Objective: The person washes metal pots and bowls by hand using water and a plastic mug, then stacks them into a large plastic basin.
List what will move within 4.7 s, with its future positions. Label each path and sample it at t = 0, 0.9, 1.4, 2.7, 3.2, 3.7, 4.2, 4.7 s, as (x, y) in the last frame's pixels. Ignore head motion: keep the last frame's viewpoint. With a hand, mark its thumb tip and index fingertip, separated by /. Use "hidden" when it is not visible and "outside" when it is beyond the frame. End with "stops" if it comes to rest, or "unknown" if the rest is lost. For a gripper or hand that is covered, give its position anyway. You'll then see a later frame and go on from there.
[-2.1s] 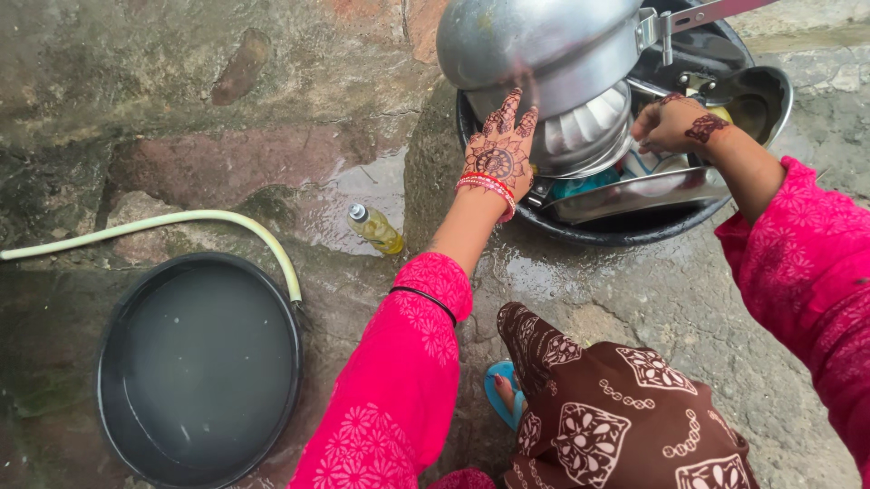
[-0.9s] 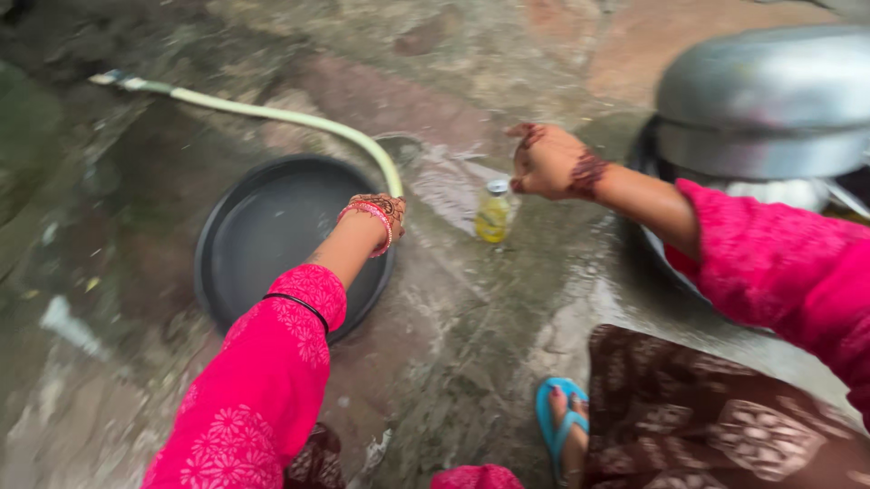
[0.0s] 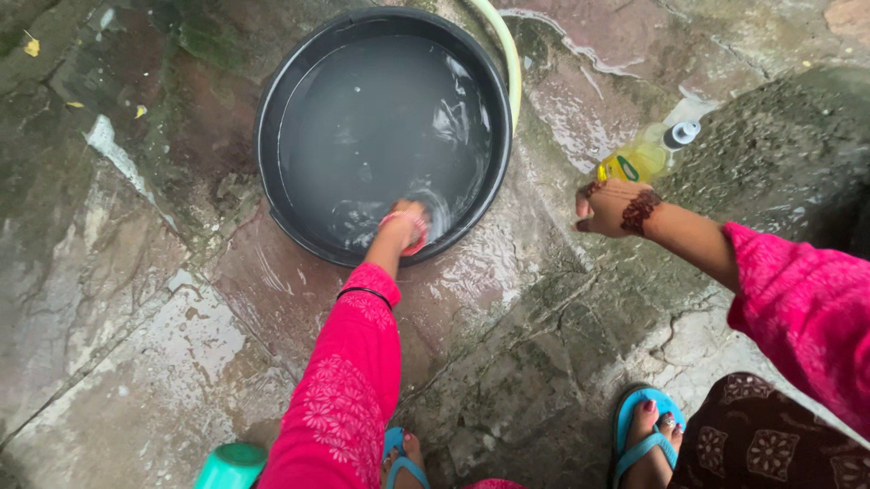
black plastic water basin: (383, 136) (391, 150) (410, 226) (393, 272) (297, 206) (373, 164) (346, 145) (364, 158)
left hand: (427, 209)/(402, 207) (431, 263)/(433, 257) (434, 369)/(439, 332) (370, 341)/(352, 317) (180, 294)/(175, 282) (370, 191)/(298, 191) (417, 222)/(395, 190) (416, 269)/(418, 244)
right hand: (573, 230)/(585, 216) (479, 246)/(467, 233) (504, 324)/(500, 311) (388, 303)/(365, 290) (413, 201)/(400, 167) (419, 213)/(402, 178) (464, 159)/(464, 130) (513, 169)/(517, 161)

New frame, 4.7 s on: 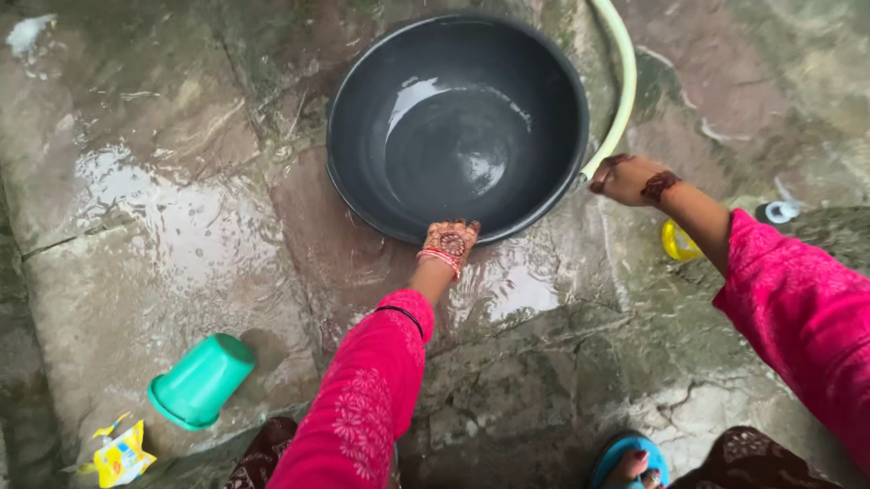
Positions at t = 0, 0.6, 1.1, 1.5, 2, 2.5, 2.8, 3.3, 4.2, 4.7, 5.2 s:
black plastic water basin: (458, 128) (467, 145) (469, 136) (495, 148) (499, 143) (474, 135) (480, 139) (454, 136) (429, 98) (337, 35) (469, 143)
pale green hose: (627, 75) (620, 126) (648, 82) (590, 83) (573, 101) (594, 99) (591, 85) (611, 70) outside outside outside
left hand: (464, 247)/(475, 225) (474, 261)/(484, 234) (476, 262)/(492, 238) (533, 258)/(538, 252) (533, 266)/(523, 238) (457, 251)/(471, 232) (475, 261)/(491, 237) (441, 207)/(459, 194) (386, 104)/(360, 105) (218, 112)/(204, 49) (501, 269)/(482, 247)
right hand: (594, 189)/(599, 184) (593, 170)/(596, 176) (648, 129)/(636, 125) (524, 122)/(536, 137) (524, 187)/(551, 189) (548, 170)/(575, 172) (540, 166)/(566, 169) (566, 141)/(587, 149) (643, 56)/(627, 55) (622, 72)/(633, 92) (620, 64)/(615, 67)

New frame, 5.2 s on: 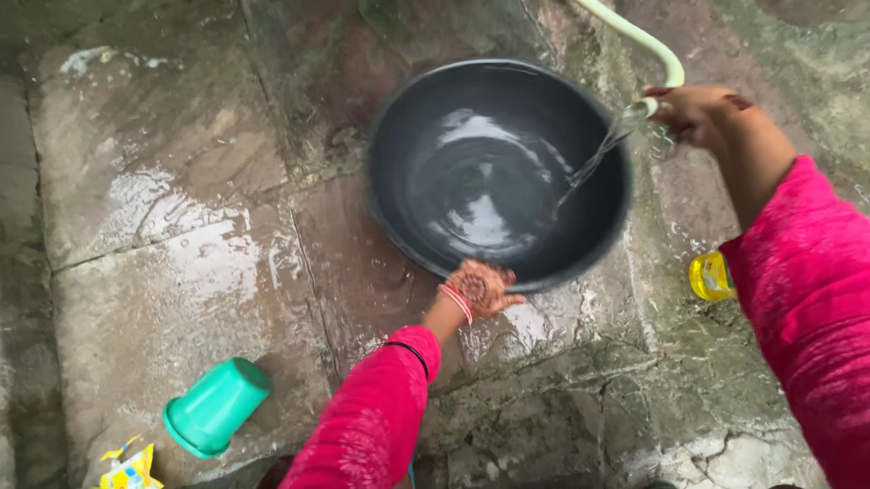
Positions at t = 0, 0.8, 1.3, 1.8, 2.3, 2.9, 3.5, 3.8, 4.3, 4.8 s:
pale green hose: (646, 41) (560, 125) (565, 135) (561, 132) (622, 68) (370, 214) stops
green plastic mug: (216, 406) (216, 406) (216, 406) (216, 406) (216, 406) (216, 406) (272, 312) (330, 274) (363, 277) (341, 271)
left hand: (527, 302)/(507, 278) (502, 289)/(486, 260) (496, 219)/(492, 226) (495, 210)/(479, 210) (554, 203)/(549, 199) (238, 335)/(221, 330) (236, 346)/(241, 339) (290, 292)/(301, 286) (361, 318)/(369, 302) (345, 310)/(357, 293)
right hand: (648, 102)/(643, 105) (490, 212)/(504, 218) (511, 212)/(518, 213) (513, 219)/(507, 222) (563, 210)/(569, 214) (306, 329)/(297, 319) (311, 328)/(307, 317) (337, 298)/(333, 289) (374, 296)/(373, 289) (386, 297)/(384, 290)

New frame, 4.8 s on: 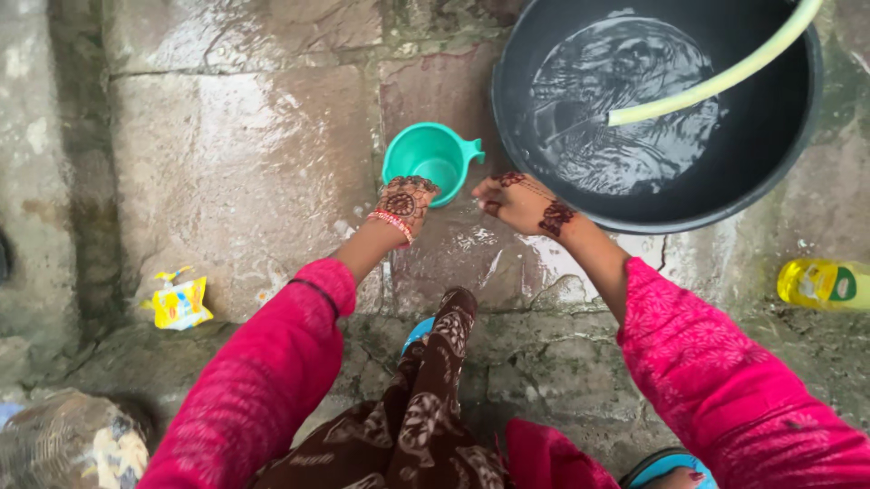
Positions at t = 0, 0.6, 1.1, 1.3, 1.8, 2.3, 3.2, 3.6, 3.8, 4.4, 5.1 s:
round wicker basket with scraps: (75, 443) (75, 443) (75, 443) (75, 443) (75, 443) (75, 443) (60, 472) outside outside hidden hidden
left hand: (422, 206)/(437, 191) (464, 189)/(469, 171) (524, 201)/(521, 174) (488, 259)/(478, 233) outside outside (37, 442)/(10, 419) outside outside outside outside
right hand: (482, 206)/(479, 197) (496, 162)/(492, 153) (606, 187)/(605, 167) (651, 184)/(646, 161) outside/(239, 446) outside (95, 446)/(107, 432) (66, 480)/(84, 463) outside unknown

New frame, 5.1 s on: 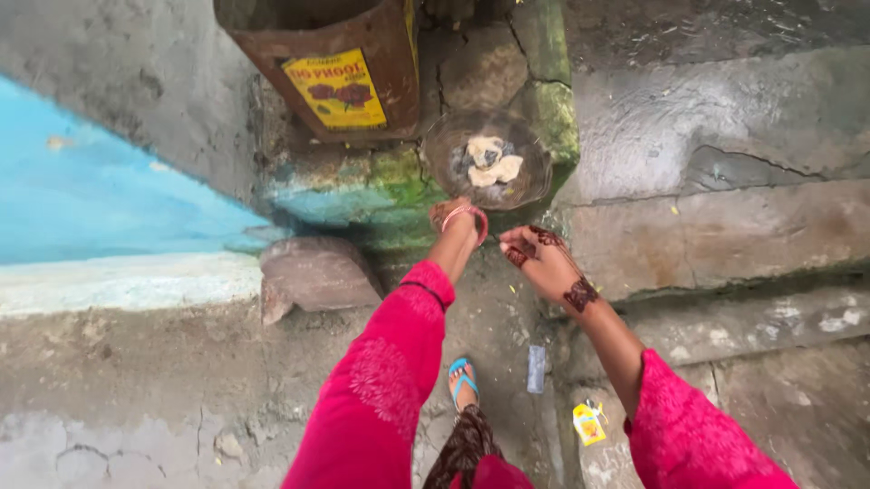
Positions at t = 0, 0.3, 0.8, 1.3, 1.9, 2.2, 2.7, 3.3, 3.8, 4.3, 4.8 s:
round wicker basket with scraps: (487, 158) (476, 97) (490, 107) (490, 107) hidden hidden hidden hidden hidden hidden hidden
left hand: (477, 204)/(470, 210) (474, 167)/(465, 173) (441, 260)/(441, 253) (355, 409)/(368, 420) outside outside outside outside outside outside outside
right hand: (507, 255)/(504, 248) (496, 228)/(496, 226) (459, 269)/(459, 269) (393, 417)/(387, 409) outside outside outside outside outside outside outside

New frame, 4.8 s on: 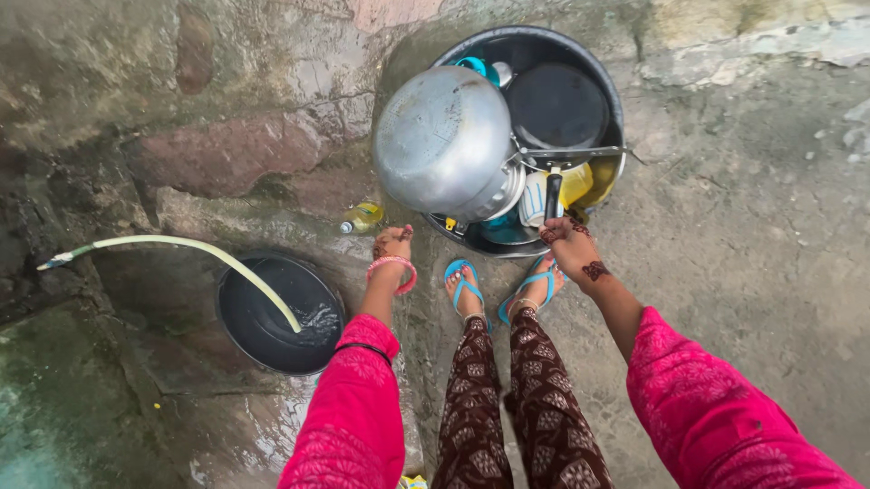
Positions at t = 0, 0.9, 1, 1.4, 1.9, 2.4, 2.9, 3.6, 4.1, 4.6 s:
large basin full of pots and dishes: (514, 143) (519, 142) (521, 142) (515, 152) (526, 169) (524, 169) (532, 164) (580, 217) (508, 180) (509, 163)
left hand: (409, 227)/(405, 239) (379, 198)/(394, 196) (378, 188)/(394, 185) (378, 174)/(399, 169) (363, 165)/(393, 171) (398, 91)/(395, 97) (398, 96)/(409, 112) (388, 147)/(415, 163) (396, 85)/(417, 106) (398, 81)/(418, 104)
right hand: (545, 233)/(546, 231) (632, 110)/(632, 119) (624, 101)/(620, 110) (622, 105)/(615, 113) (633, 139)/(628, 144) (604, 219)/(596, 216) (599, 218)/(589, 215) (713, 248)/(686, 243) (619, 199)/(611, 192) (609, 193)/(599, 183)

